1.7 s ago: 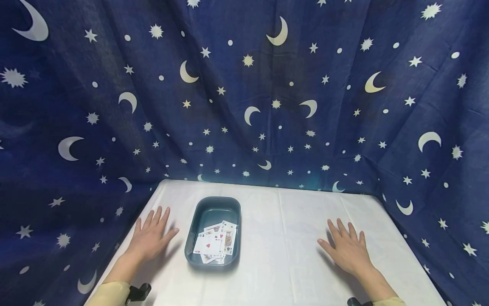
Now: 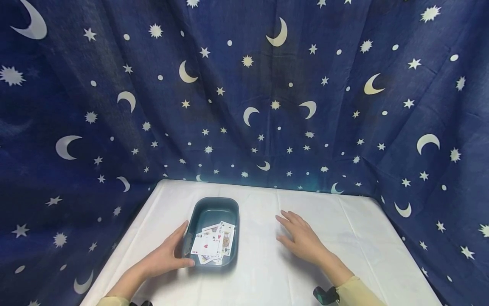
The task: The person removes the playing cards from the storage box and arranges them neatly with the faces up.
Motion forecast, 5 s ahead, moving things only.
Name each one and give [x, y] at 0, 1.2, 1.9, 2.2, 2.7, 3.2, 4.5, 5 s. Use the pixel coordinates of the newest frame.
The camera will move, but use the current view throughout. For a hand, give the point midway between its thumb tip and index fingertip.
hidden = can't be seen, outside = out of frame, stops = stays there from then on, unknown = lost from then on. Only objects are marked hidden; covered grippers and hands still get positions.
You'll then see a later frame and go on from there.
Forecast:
ace of hearts playing card: [206, 247] [206, 247] [202, 246] [203, 243] [205, 243] [207, 246] [209, 240] [237, 209]
right hand: [279, 228] [211, 238] [206, 252] [208, 249] [211, 253] [209, 249] [212, 243] [242, 212]

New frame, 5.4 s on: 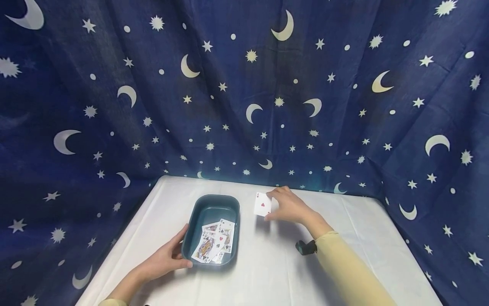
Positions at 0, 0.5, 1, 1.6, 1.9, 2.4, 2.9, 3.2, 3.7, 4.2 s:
ace of hearts playing card: [263, 205] [270, 216] [266, 220] [263, 222] stops
right hand: [267, 208] [275, 217] [270, 222] [267, 223] [266, 223] [266, 224] [265, 224] [266, 224] [262, 216] [242, 217]

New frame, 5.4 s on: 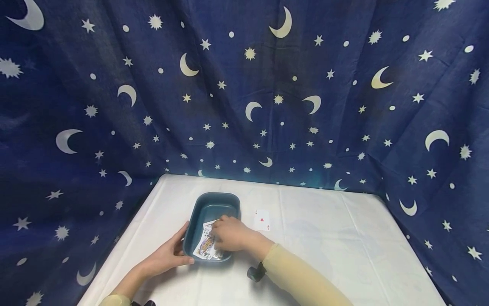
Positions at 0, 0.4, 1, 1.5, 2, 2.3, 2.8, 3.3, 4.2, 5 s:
queen of spades playing card: [206, 245] [206, 245] [209, 240] [210, 238] [210, 238] [210, 238] [210, 238] [209, 238] [224, 219] [271, 208]
right hand: [213, 243] [210, 251] [214, 244] [214, 241] [215, 242] [214, 240] [214, 242] [213, 239] [227, 220] [276, 210]

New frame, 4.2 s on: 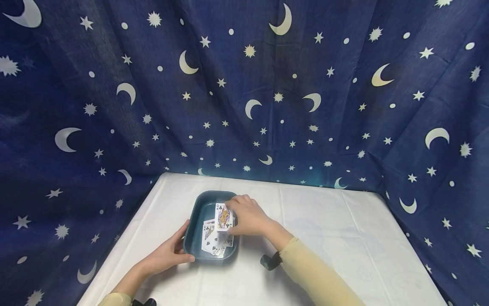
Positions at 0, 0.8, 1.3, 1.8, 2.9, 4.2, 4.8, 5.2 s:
queen of spades playing card: [224, 218] [271, 207] [285, 213] [286, 218] stops
right hand: [227, 218] [276, 209] [290, 214] [291, 221] [290, 222] [290, 220] [274, 205] [252, 210]

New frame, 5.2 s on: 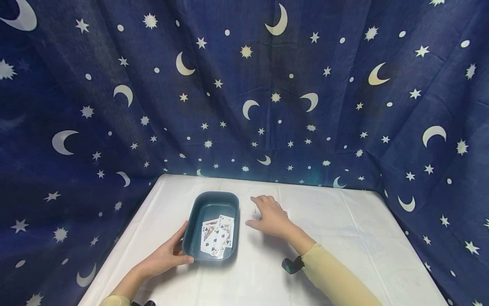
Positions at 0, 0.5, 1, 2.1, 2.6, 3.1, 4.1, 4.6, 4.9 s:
five of spades playing card: [215, 240] [215, 240] [215, 240] [210, 239] [210, 239] [209, 239] [209, 238] [209, 231] [219, 221]
right hand: [250, 210] [227, 225] [220, 240] [215, 243] [215, 244] [215, 244] [215, 243] [216, 235] [225, 223]

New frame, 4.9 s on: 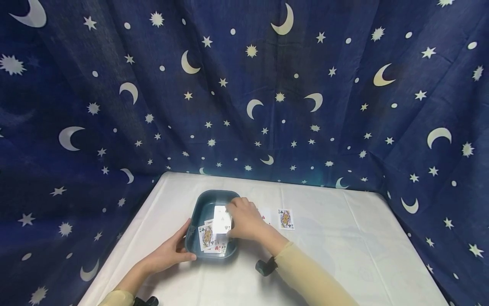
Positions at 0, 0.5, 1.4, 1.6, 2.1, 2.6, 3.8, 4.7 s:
five of spades playing card: [222, 219] [250, 209] [297, 213] [303, 216] [309, 220] stops
right hand: [228, 222] [257, 211] [302, 215] [309, 218] [315, 223] stops

